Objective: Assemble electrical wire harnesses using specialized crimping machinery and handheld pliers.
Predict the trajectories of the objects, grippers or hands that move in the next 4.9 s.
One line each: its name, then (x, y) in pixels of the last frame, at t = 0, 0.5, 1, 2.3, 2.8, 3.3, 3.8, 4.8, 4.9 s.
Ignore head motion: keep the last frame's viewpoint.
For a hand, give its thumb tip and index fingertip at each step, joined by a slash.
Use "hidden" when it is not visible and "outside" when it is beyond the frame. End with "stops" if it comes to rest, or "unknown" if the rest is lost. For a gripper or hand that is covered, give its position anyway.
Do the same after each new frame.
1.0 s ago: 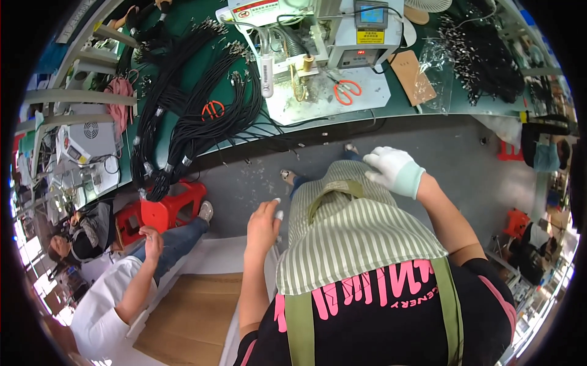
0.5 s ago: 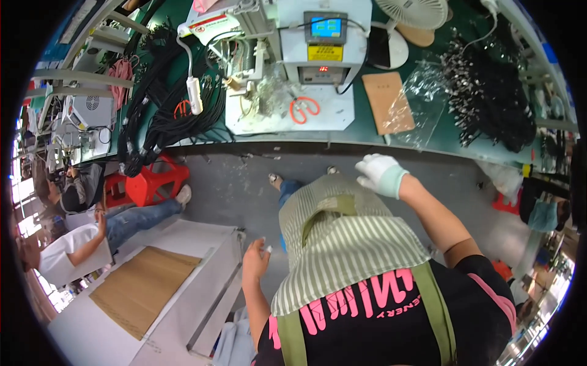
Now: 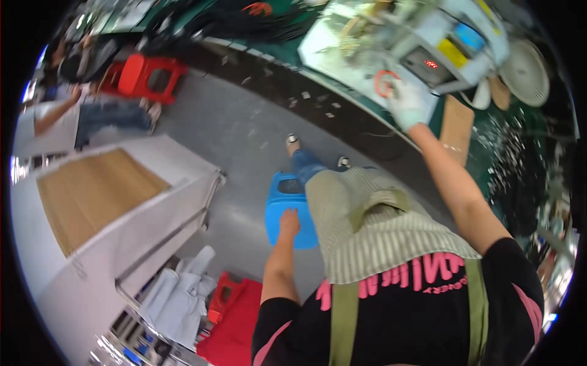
blue plastic stool: (290, 216) (292, 220) (278, 199) hidden hidden hidden (301, 184) stops
red plastic stool: (149, 78) (149, 78) (149, 78) (149, 78) (147, 76) (164, 60) stops
dark metal hand tool: hidden hidden hidden hidden hidden (185, 91) (197, 99) hidden hidden
left hand: (296, 218)/(294, 207) (296, 200)/(288, 196) (279, 168)/(270, 162) (126, 103)/(125, 109) (125, 93)/(130, 94) (150, 78)/(149, 76) (156, 101)/(158, 98) (162, 124)/(166, 122) unknown
right hand: (388, 90)/(390, 87) (401, 91)/(401, 86) (403, 94)/(401, 87) (176, 81)/(184, 73) (194, 68)/(205, 51) (182, 88)/(185, 93) (195, 88)/(197, 97) (284, 123)/(286, 131) (276, 146)/(280, 153)

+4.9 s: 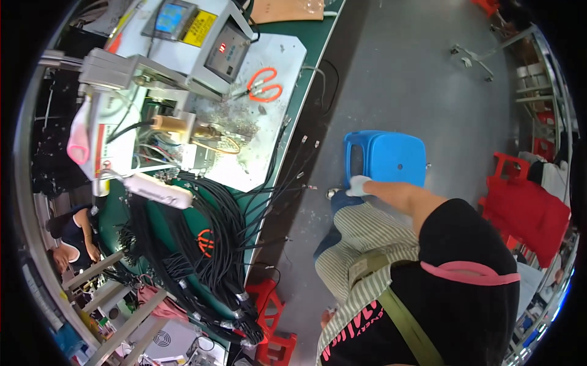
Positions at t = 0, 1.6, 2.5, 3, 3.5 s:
clear plastic bag: outside outside (381, 11) outside outside
right hand: (348, 194)/(355, 188) outside (370, 46)/(367, 44) outside outside

